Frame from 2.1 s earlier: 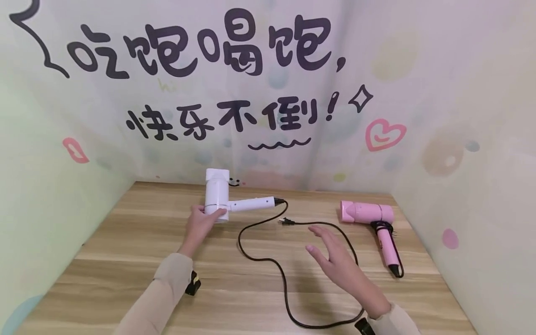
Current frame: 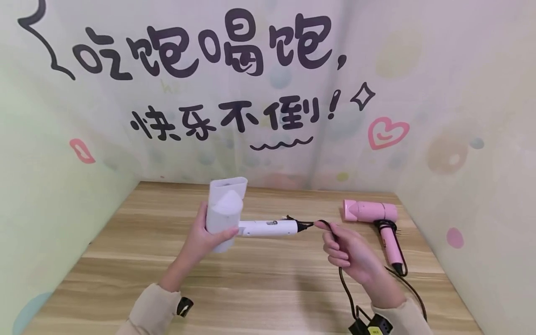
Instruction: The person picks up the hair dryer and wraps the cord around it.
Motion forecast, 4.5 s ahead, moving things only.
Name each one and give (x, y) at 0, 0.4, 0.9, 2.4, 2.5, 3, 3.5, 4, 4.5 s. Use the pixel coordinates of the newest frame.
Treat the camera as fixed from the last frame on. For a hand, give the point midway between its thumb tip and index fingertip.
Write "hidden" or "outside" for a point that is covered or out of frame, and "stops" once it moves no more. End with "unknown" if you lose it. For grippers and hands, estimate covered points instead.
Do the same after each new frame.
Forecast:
white hair dryer with black cord: (234, 221) (251, 219) (256, 217) (261, 215) (261, 216) (265, 217) (266, 223) (271, 233) (272, 234)
left hand: (227, 216) (244, 220) (253, 219) (257, 216) (258, 215) (260, 213) (258, 217) (262, 227) (266, 229)
right hand: (320, 225) (291, 244) (268, 239) (265, 241) (265, 242) (269, 236) (289, 237) (295, 221) (292, 225)

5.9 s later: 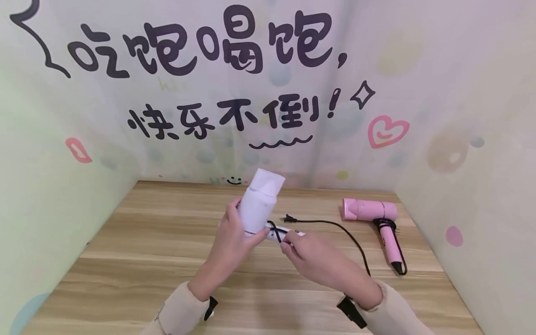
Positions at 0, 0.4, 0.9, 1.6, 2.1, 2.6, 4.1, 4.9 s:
white hair dryer with black cord: (262, 216) (258, 213) (261, 216) (262, 220) (260, 221) (266, 232) (255, 212) (252, 208)
left hand: (255, 214) (249, 209) (251, 211) (253, 214) (251, 215) (261, 226) (247, 207) (245, 204)
right hand: (283, 248) (270, 255) (274, 249) (277, 243) (291, 232) (291, 233) (286, 251) (261, 261)

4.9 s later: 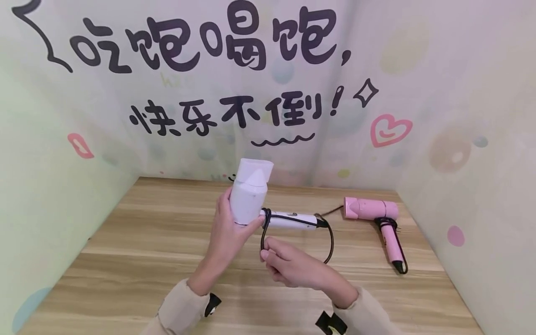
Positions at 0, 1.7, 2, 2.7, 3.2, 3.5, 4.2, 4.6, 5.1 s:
white hair dryer with black cord: (255, 206) (264, 220) (267, 228) (273, 233) (273, 232) (270, 229) (259, 217) (256, 210) (257, 208)
left hand: (247, 201) (257, 211) (262, 218) (270, 223) (270, 222) (266, 219) (253, 205) (247, 201) (247, 199)
right hand: (263, 259) (282, 240) (287, 241) (288, 241) (285, 238) (280, 240) (276, 247) (274, 258) (271, 258)

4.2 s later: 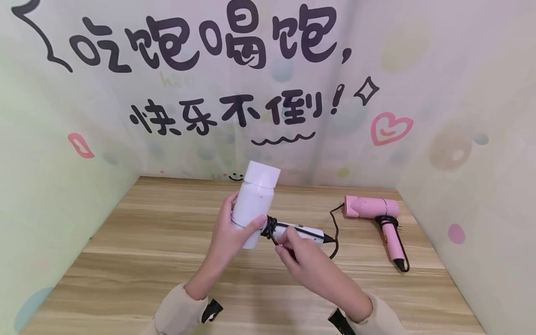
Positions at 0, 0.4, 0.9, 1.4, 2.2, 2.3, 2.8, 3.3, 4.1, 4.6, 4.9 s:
white hair dryer with black cord: (260, 216) (256, 209) (257, 207) (258, 209) (265, 217) (265, 218) (270, 226) (273, 226) (272, 226) (262, 216) (260, 211)
left hand: (253, 204) (248, 200) (247, 199) (248, 200) (255, 206) (256, 207) (264, 213) (270, 215) (267, 215) (256, 205) (253, 201)
right hand: (276, 246) (275, 257) (272, 257) (277, 248) (296, 238) (299, 238) (294, 237) (297, 238) (289, 237) (287, 243) (278, 250)

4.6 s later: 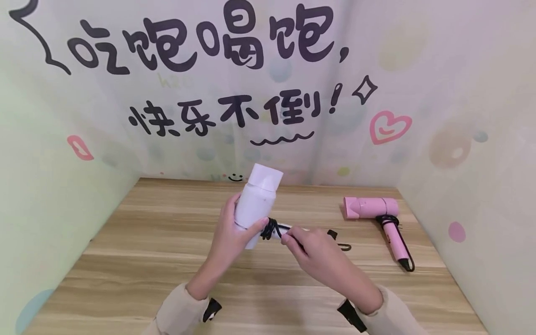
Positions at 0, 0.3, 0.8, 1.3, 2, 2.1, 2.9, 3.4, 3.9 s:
white hair dryer with black cord: (260, 216) (258, 211) (257, 210) (255, 208) (262, 215) (263, 217) (272, 232) (275, 232) (271, 226)
left hand: (255, 205) (251, 201) (247, 202) (245, 200) (251, 202) (252, 204) (267, 219) (273, 221) (266, 218)
right hand: (285, 243) (277, 250) (275, 253) (275, 249) (287, 236) (293, 234) (302, 239) stops

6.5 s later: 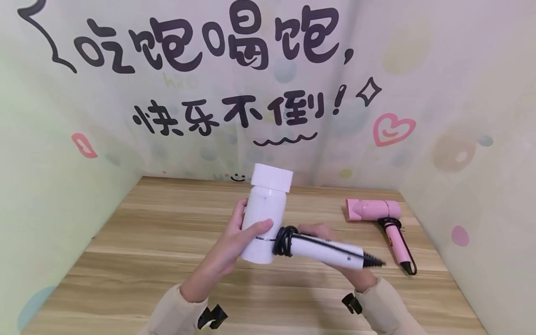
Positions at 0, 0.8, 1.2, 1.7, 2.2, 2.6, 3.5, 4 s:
white hair dryer with black cord: (273, 226) (275, 237) (272, 229) (264, 215) (264, 216) (266, 216) (275, 234) (283, 238)
left hand: (265, 212) (272, 221) (267, 214) (255, 203) (255, 204) (257, 206) (269, 219) (282, 224)
right hand: (301, 241) (298, 237) (291, 243) (279, 258) (274, 258) (285, 253) (295, 245) (287, 261)

